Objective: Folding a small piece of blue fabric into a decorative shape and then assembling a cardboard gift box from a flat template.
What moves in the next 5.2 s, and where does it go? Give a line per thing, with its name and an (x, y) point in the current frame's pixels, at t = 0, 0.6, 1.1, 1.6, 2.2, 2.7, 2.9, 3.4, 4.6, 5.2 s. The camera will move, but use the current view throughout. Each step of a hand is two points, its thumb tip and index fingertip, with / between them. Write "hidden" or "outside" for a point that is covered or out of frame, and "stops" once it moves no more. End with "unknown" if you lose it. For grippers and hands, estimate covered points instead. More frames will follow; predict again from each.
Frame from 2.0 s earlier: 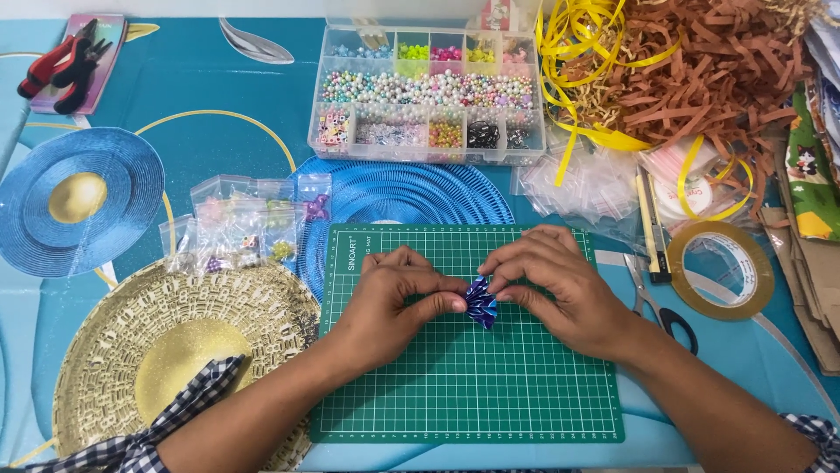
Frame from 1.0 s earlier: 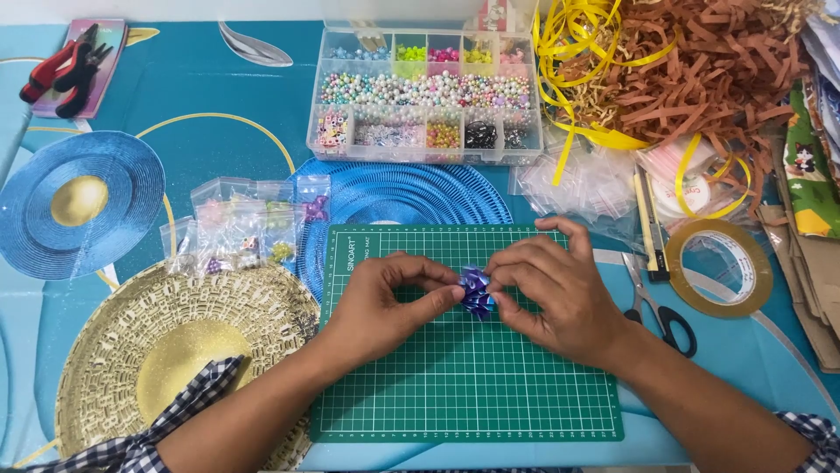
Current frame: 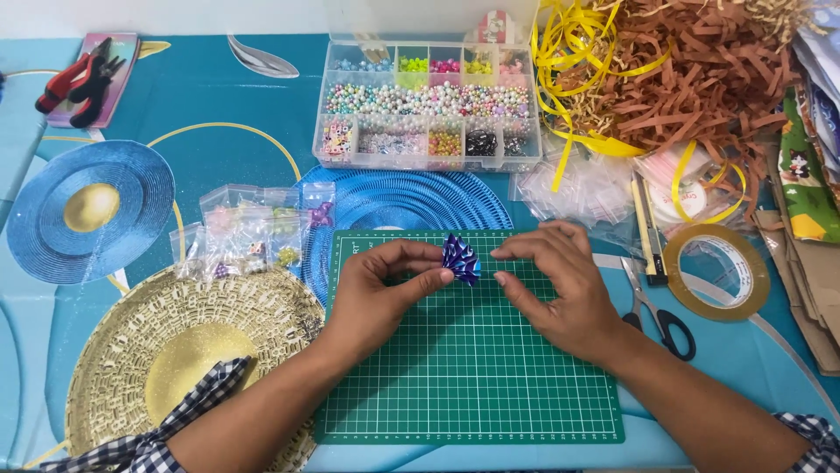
blue fabric bow: (461, 259) (466, 280) (259, 245) (184, 262) (204, 266) stops
left hand: (453, 281)/(448, 259) (461, 295)/(459, 272) (264, 251)/(258, 238) (192, 268)/(191, 269) (238, 262)/(228, 242) (436, 369)/(452, 311) (514, 407)/(570, 358) (520, 391)/(560, 349) outside/(827, 286) outside/(831, 286)
right hand: (500, 275)/(495, 258) (483, 299)/(482, 240) (487, 303)/(480, 253) (488, 297)/(479, 259) (480, 301)/(476, 266) (714, 230)/(730, 203) outside outside outside outside

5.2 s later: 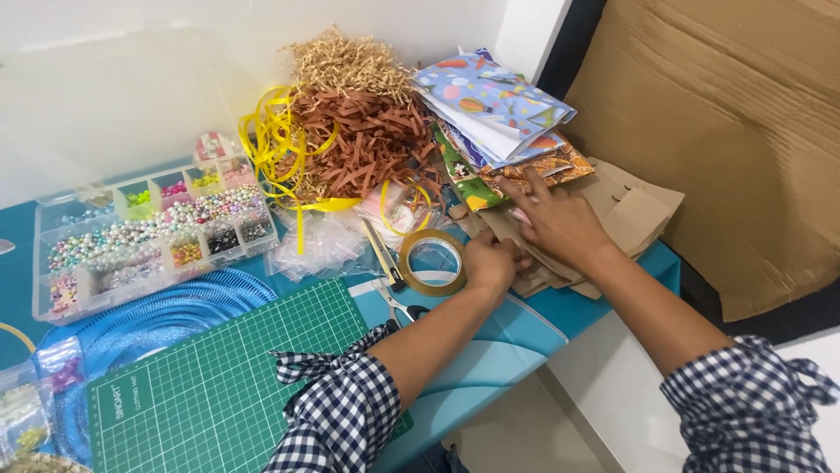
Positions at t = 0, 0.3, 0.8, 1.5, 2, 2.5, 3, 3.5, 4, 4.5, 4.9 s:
brown cardboard box template: (597, 217) (595, 216) (593, 217) (587, 234) (593, 231) (596, 198) (474, 222) (259, 450) (296, 452) (315, 454) (300, 456)
small pink and white packet: (521, 217) (521, 217) (521, 217) (521, 217) (521, 217) (521, 217) (521, 217) (521, 217) (521, 217) (559, 199) (506, 205)
left hand: (513, 238)/(514, 237) (516, 242)/(507, 238) (532, 234)/(534, 232) (537, 243)/(536, 240) (549, 235)/(527, 227) (545, 156)/(539, 148) (377, 202)/(391, 170) outside/(282, 398) outside/(264, 452) outside outside
right hand: (524, 220)/(500, 180) (509, 203)/(493, 172) (512, 195)/(501, 172) (514, 197)/(507, 162) (537, 199)/(515, 165) (536, 194)/(524, 162) (549, 197)/(548, 157) (512, 274)/(499, 264) outside (554, 211)/(581, 178) (502, 219)/(521, 184)

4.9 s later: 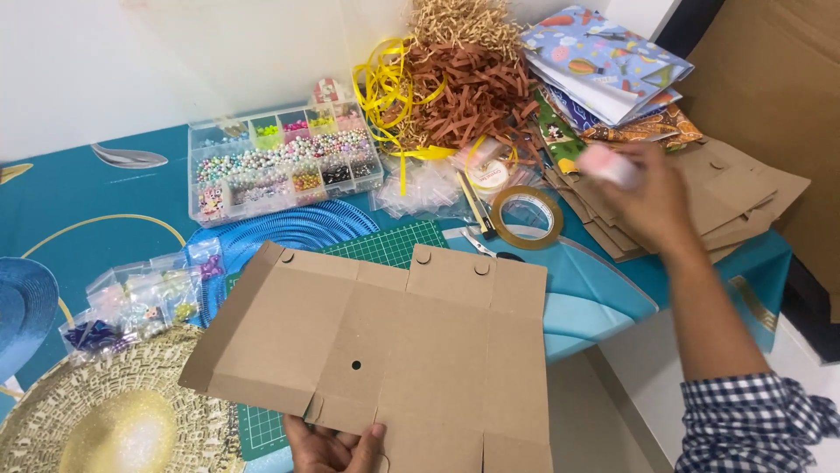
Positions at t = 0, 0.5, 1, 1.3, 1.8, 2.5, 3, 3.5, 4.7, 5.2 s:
brown cardboard box template: (396, 361) (369, 352) (371, 349) (374, 344) (354, 347) (357, 348) (344, 321) (334, 316) (327, 332) (332, 328)
small pink and white packet: (608, 166) (528, 157) (478, 129) (521, 142) (625, 174) (526, 150) stops
left hand: (376, 427)/(302, 387) (301, 425)/(219, 396) (279, 396)/(258, 364) (261, 379)/(262, 392) (249, 397)/(243, 362) (262, 406)/(257, 384) (248, 364)/(234, 358) (268, 385)/(219, 377) (310, 404)/(324, 397) (311, 384)/(321, 372)
right hand: (595, 184)/(620, 151) (522, 179)/(542, 141) (480, 150)/(491, 126) (523, 161)/(535, 129) (619, 183)/(635, 165) (480, 207)/(497, 187) (478, 258)/(478, 226) outside/(410, 412) (425, 323)/(420, 301) (405, 353)/(397, 344)

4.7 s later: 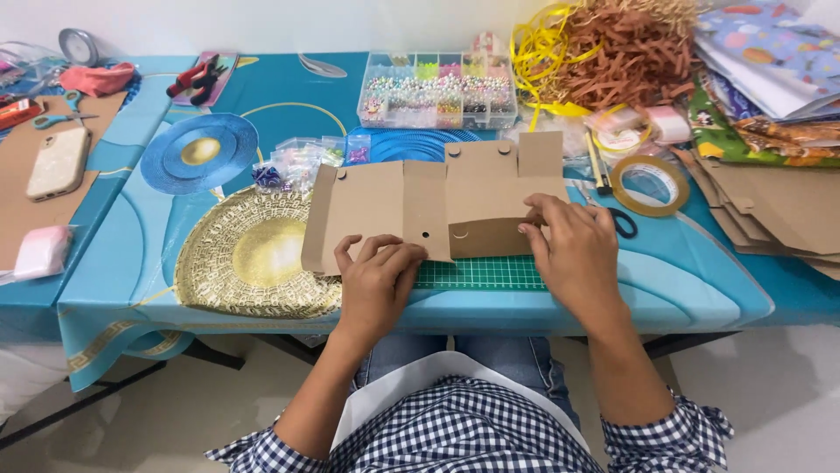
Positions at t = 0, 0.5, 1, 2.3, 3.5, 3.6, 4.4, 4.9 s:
brown cardboard box template: (444, 204) (448, 204) (452, 209) (452, 202) (479, 209) stops
left hand: (414, 255)/(426, 254) (416, 246)/(427, 239) (401, 256)/(382, 214) (432, 229)/(446, 212) (470, 234)/(474, 232) stops
right hand: (526, 226)/(528, 204) (500, 246)/(496, 234) (517, 249)/(537, 220) (492, 248)/(500, 243) (478, 247)/(480, 256) stops

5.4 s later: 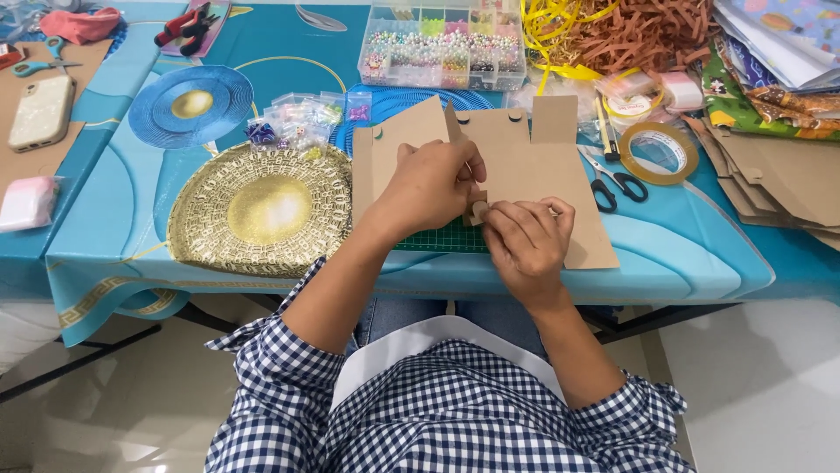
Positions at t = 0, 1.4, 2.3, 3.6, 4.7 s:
brown cardboard box template: (483, 168) (476, 160) (470, 155) (466, 160) (443, 132)
left hand: (468, 188)/(477, 184) (462, 216)/(467, 195) (458, 196)/(461, 190) (428, 188)/(438, 185) (459, 182)/(471, 175)
right hand: (486, 209)/(483, 214) (478, 197)/(486, 182) (486, 199)/(480, 183) (499, 250)/(511, 192) (501, 162)/(491, 159)

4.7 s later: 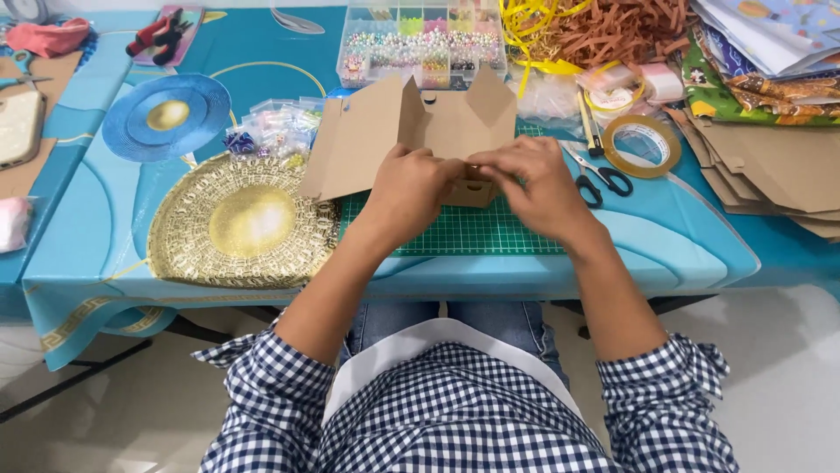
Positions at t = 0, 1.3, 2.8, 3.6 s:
brown cardboard box template: (427, 138) (400, 143) (412, 143) (415, 145)
left hand: (445, 186)/(457, 179) (470, 185)/(469, 177) (471, 207)/(476, 202) (477, 223)/(483, 219)
right hand: (486, 166)/(475, 163) (487, 171)/(477, 164) (491, 185)/(483, 174) (486, 208)/(477, 202)

